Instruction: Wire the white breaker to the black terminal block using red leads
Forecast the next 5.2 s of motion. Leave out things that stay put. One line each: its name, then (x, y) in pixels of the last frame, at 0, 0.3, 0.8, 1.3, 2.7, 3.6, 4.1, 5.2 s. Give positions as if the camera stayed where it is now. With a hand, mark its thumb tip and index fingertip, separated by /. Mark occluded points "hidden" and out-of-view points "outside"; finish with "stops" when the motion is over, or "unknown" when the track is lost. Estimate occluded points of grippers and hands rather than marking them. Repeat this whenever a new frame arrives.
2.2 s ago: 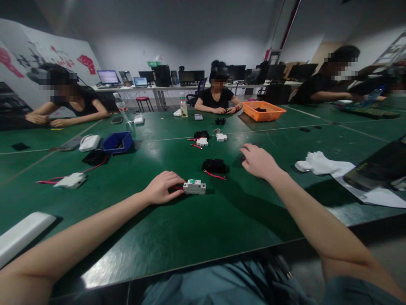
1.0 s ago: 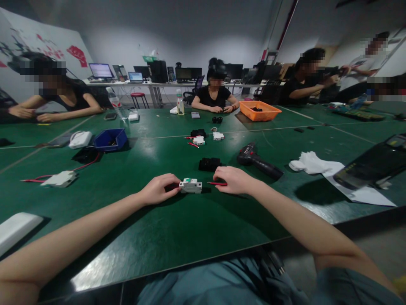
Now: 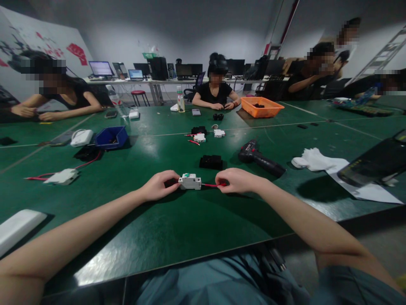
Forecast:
white circuit breaker: (190, 181) (189, 181) (190, 181) (190, 180) (189, 179) (182, 175) stops
short red lead: (213, 186) (212, 185) (212, 186) (212, 182) (188, 173) stops
black cordless drill: (257, 156) (257, 156) (257, 156) (257, 156) hidden (246, 151) (228, 171) (227, 170)
left hand: (179, 185)/(182, 182) (180, 184)/(182, 182) (180, 184)/(182, 182) (179, 186)/(182, 182) (182, 186)/(184, 171) (176, 178)/(182, 170) stops

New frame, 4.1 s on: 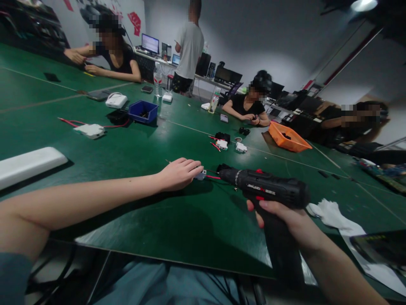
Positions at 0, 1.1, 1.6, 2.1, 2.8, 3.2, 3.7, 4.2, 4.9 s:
short red lead: (214, 178) (214, 178) (225, 179) (230, 180) (225, 180) (228, 182) stops
black terminal block: (223, 169) (223, 169) (223, 169) (223, 169) (223, 169) (223, 169) (223, 169) (226, 173) (238, 183)
black cordless drill: (271, 197) (269, 196) (301, 190) (291, 181) (269, 180) (279, 186) stops
left hand: (193, 175)/(202, 170) (192, 175)/(203, 170) (193, 176)/(203, 170) (208, 179)/(214, 173) (207, 179)/(205, 176) (206, 180)/(209, 177) stops
right hand: (257, 198)/(248, 206) (254, 197)/(248, 208) (288, 183)/(275, 180) (277, 179)/(283, 169) (269, 187)/(266, 170) (239, 186)/(247, 188) (243, 189)/(245, 189) (244, 187)/(239, 178) (255, 175)/(253, 180)

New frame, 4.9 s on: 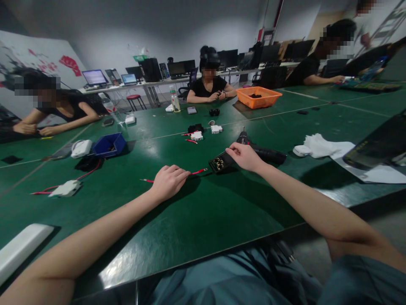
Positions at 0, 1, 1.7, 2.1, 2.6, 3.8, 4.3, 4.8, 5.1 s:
black terminal block: (223, 164) (221, 167) (215, 172) stops
small metal screw: hidden hidden hidden hidden hidden (230, 160) (230, 161) (205, 166) hidden
right hand: (227, 150)/(230, 155) (223, 154)/(229, 164) (220, 160)/(226, 171) (220, 159)/(229, 170) (231, 162)/(228, 161) (231, 161)/(230, 161) (230, 162)/(231, 162) (211, 167)/(211, 165) (204, 169)/(206, 168)

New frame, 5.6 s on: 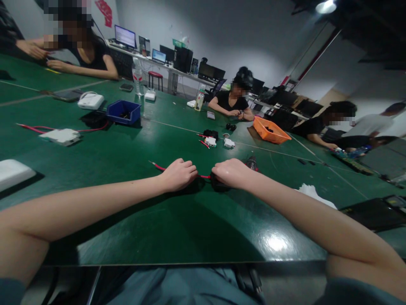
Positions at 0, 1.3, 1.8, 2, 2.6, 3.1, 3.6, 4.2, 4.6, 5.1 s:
right hand: (217, 174)/(219, 177) (228, 192)/(226, 175) stops

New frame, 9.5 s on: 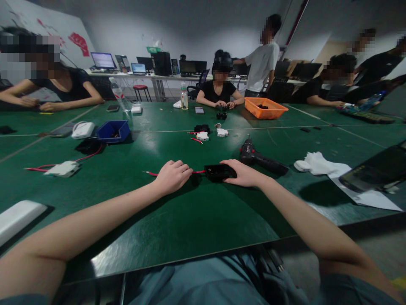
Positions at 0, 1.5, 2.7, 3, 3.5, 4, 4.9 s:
black terminal block: (219, 173) (205, 173) stops
black cordless drill: (256, 156) (256, 152) (258, 174) stops
right hand: (225, 181)/(219, 164) (253, 160)/(257, 154) (241, 177)/(243, 191) stops

